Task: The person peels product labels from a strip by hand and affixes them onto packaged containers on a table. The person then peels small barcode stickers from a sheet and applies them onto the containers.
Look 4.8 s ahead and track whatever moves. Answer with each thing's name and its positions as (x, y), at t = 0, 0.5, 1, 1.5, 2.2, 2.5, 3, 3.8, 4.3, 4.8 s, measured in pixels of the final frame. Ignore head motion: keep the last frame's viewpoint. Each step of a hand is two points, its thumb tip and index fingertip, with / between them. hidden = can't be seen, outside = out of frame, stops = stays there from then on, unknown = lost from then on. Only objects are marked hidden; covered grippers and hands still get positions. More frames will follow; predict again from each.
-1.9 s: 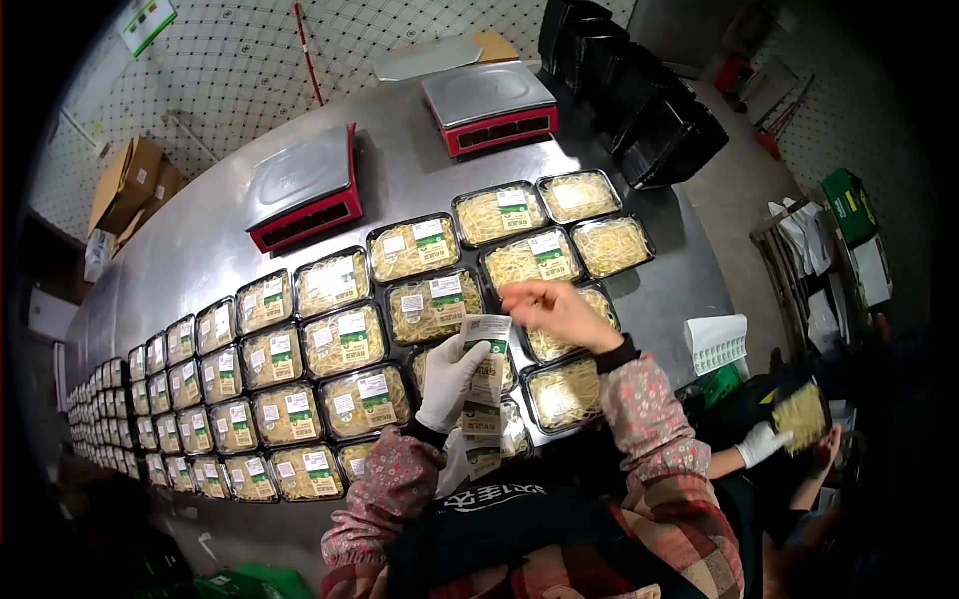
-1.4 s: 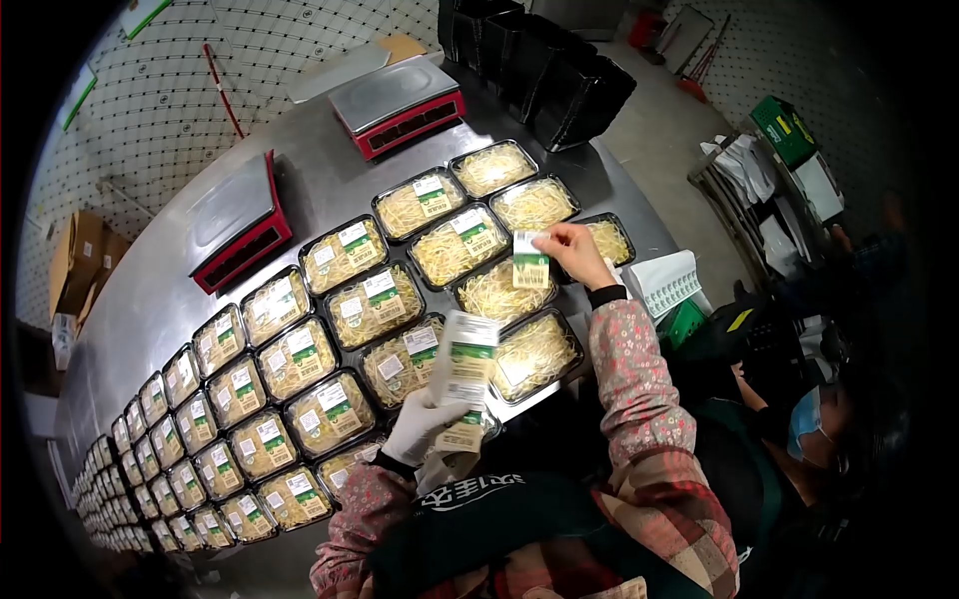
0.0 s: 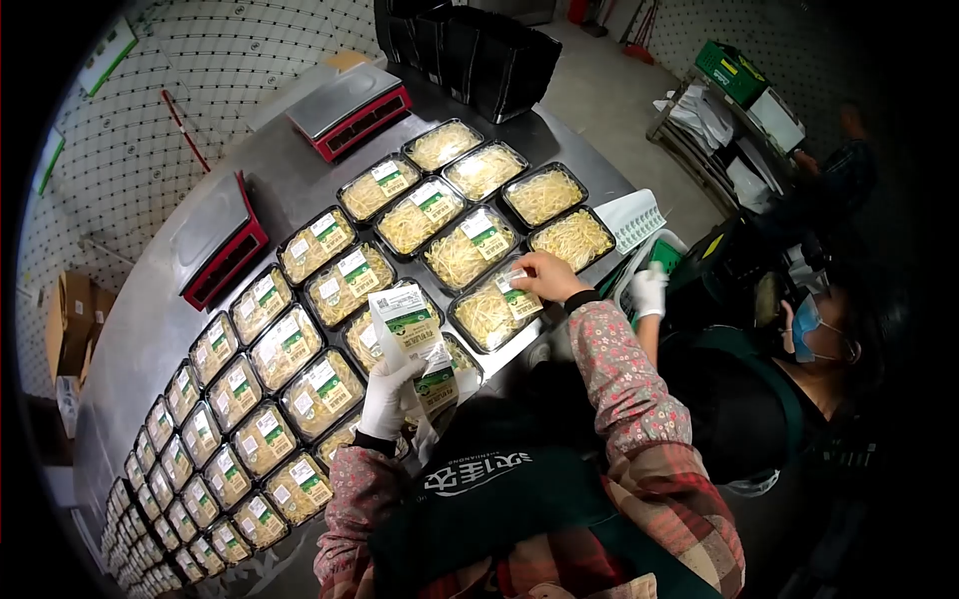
long strip of product labels: (420, 347) (453, 341) (434, 321) (433, 290) (409, 271) (409, 253) (442, 254) (443, 234) (493, 262) (485, 277)
green and white product label: hidden hidden hidden (424, 250) (454, 143) stops
green and white product label: hidden hidden hidden hidden hidden hidden (435, 221) (477, 179) (494, 164) (494, 164)
left hand: (421, 364)/(423, 352) (448, 352)/(450, 339) (412, 275)/(401, 256) (441, 269)/(436, 262) (400, 269)/(397, 265) (400, 253)/(401, 252) (422, 206)/(421, 211) (434, 233)/(433, 231) (502, 225)/(500, 217) (479, 239)/(478, 235)
right hand: (514, 286)/(515, 272) (465, 289)/(455, 280) (426, 263)/(420, 262) (413, 207)/(413, 210) (448, 132)/(452, 109) (421, 145)/(420, 148) (432, 187)/(429, 186) (463, 144)/(461, 134) (496, 145)/(494, 147) (483, 228)/(477, 224)

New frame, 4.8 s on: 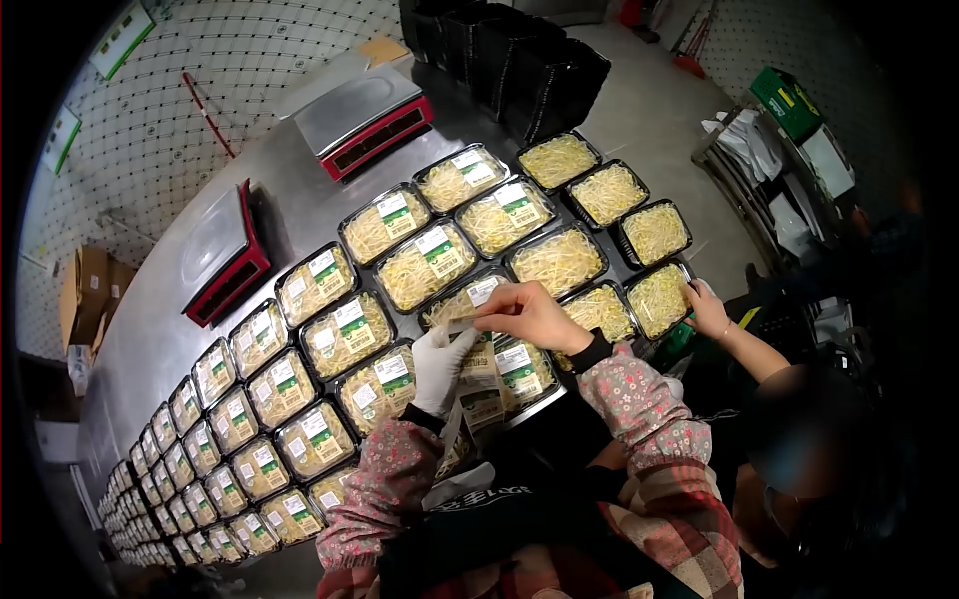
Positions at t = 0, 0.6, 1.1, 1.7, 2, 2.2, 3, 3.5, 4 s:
long strip of product labels: (479, 382) (482, 343) (512, 354) (523, 392) (536, 391) (554, 388) (329, 313) (364, 464) (376, 535)
green and white product label: (474, 341) (572, 257) stops
green and white product label: hidden hidden hidden hidden (540, 367) (583, 340) (597, 340) stops
left hand: (478, 335)/(479, 326) (487, 369)/(492, 354) (515, 352)/(507, 309) (519, 359)/(512, 341) (537, 346)/(524, 312) (566, 365)/(561, 349) (159, 154)/(161, 130) unknown
right hand: (483, 325)/(477, 317) (573, 254)/(577, 233) (532, 304)/(527, 297) (582, 329)/(567, 322) (558, 347)/(551, 341) (604, 306)/(599, 300) (587, 316)/(587, 280) (531, 508)/(527, 497) (533, 504)/(537, 490)

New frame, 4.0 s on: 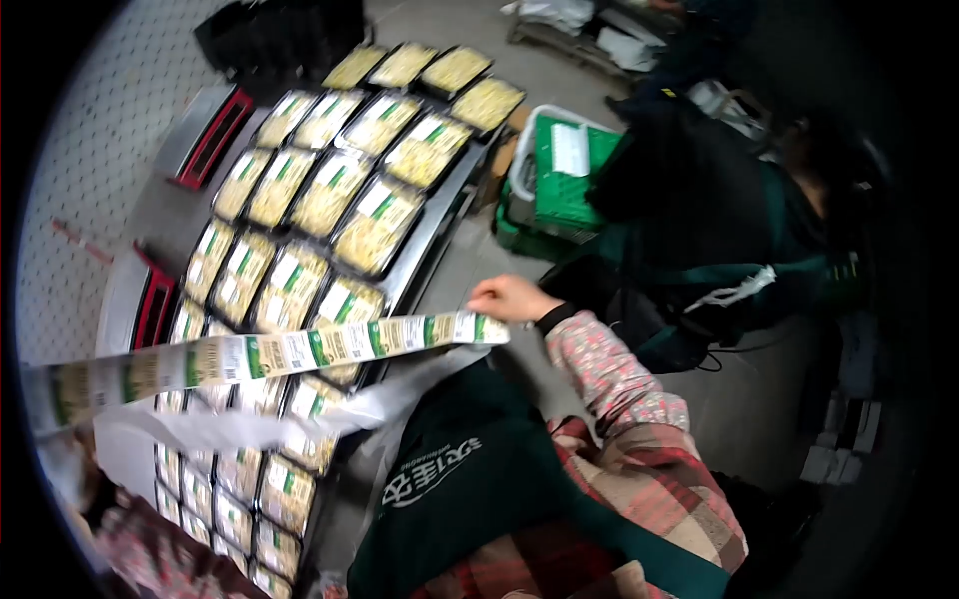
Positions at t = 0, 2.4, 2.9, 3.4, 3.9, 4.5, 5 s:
long strip of product labels: (277, 355) (581, 362) (424, 242) (455, 313) (533, 188) (461, 110) (485, 113)
right hand: (466, 308)/(467, 299) (593, 402)/(597, 400) (525, 269)/(523, 253) (503, 64)/(518, 53) (450, 53)/(461, 45) (416, 35)/(406, 44) (454, 77)/(449, 80)

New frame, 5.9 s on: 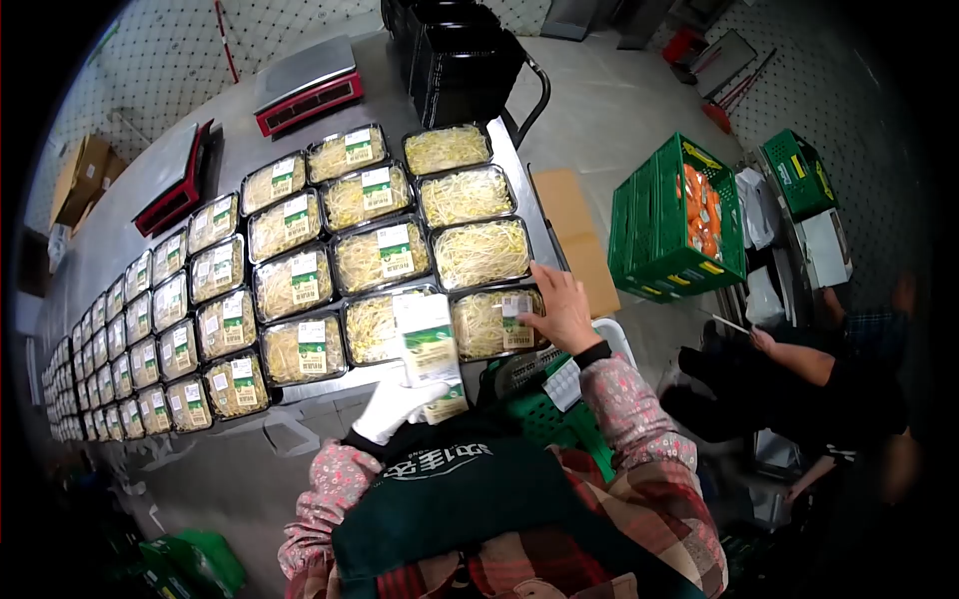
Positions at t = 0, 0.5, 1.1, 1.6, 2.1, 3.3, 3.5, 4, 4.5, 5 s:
long strip of product labels: (432, 356) (479, 371) (445, 318) (432, 303) (471, 311) (478, 248) (456, 251) (400, 283) (287, 437) (246, 543)
green and white product label: hidden (488, 355) (500, 245) (500, 240) (500, 240) (500, 240) (500, 240) (500, 240) (500, 240) hidden
green and white product label: hidden hidden hidden (440, 276) (471, 275) (480, 201) (481, 193) (481, 193) (481, 193) hidden
green and white product label: hidden hidden hidden hidden hidden (464, 190) (476, 131) (462, 141) (462, 141) hidden
left hand: (443, 388)/(447, 375) (482, 343)/(481, 335) (418, 311)/(428, 326) (400, 265)/(387, 231) (479, 279)/(477, 276) (476, 231)/(475, 226) (457, 265)/(458, 253) (405, 314)/(403, 296) (275, 438)/(264, 422) (234, 542)/(243, 543)
right hand: (522, 309)/(530, 273) (496, 342)/(494, 339) (506, 239)/(514, 223) (446, 262)/(437, 237) (484, 238)/(482, 240) (478, 161)/(475, 163) (481, 115)/(482, 118) (437, 151)/(432, 145) (286, 430)/(287, 428) (248, 544)/(243, 533)

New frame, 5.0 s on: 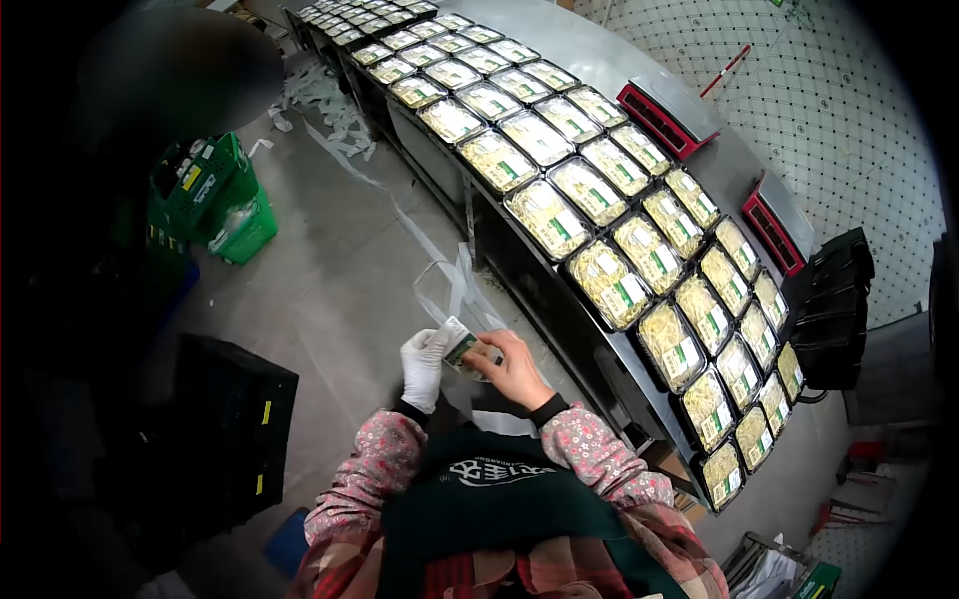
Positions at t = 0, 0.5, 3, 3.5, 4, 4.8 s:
long strip of product labels: (462, 347) (498, 276) hidden hidden hidden (511, 273)
left hand: (447, 326)/(450, 338) (489, 211)/(487, 219) unknown
right hand: (475, 355)/(482, 343) (562, 376)/(565, 370) unknown

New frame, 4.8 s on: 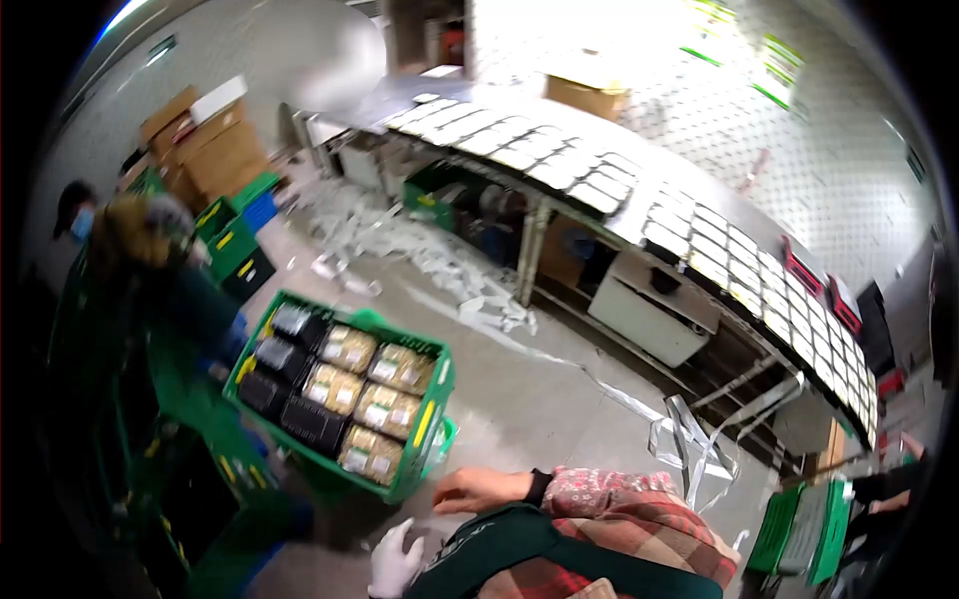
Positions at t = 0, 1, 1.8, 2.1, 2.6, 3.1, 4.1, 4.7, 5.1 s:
left hand: (423, 543)/(411, 524) (432, 554)/(430, 530) (652, 452)/(654, 443) (683, 419)/(683, 413) (770, 497)/(769, 495) (812, 503)/(807, 503) (873, 446)/(865, 454) (867, 434)/(863, 440) (866, 434)/(861, 440)
right hand: (440, 510)/(439, 504) (480, 545)/(484, 542) (672, 481)/(660, 494) (704, 453)/(693, 457) (774, 531)/(770, 530) (838, 526)/(836, 525) (882, 415)/(878, 413) (874, 387)/(871, 382) (875, 388)/(872, 383)

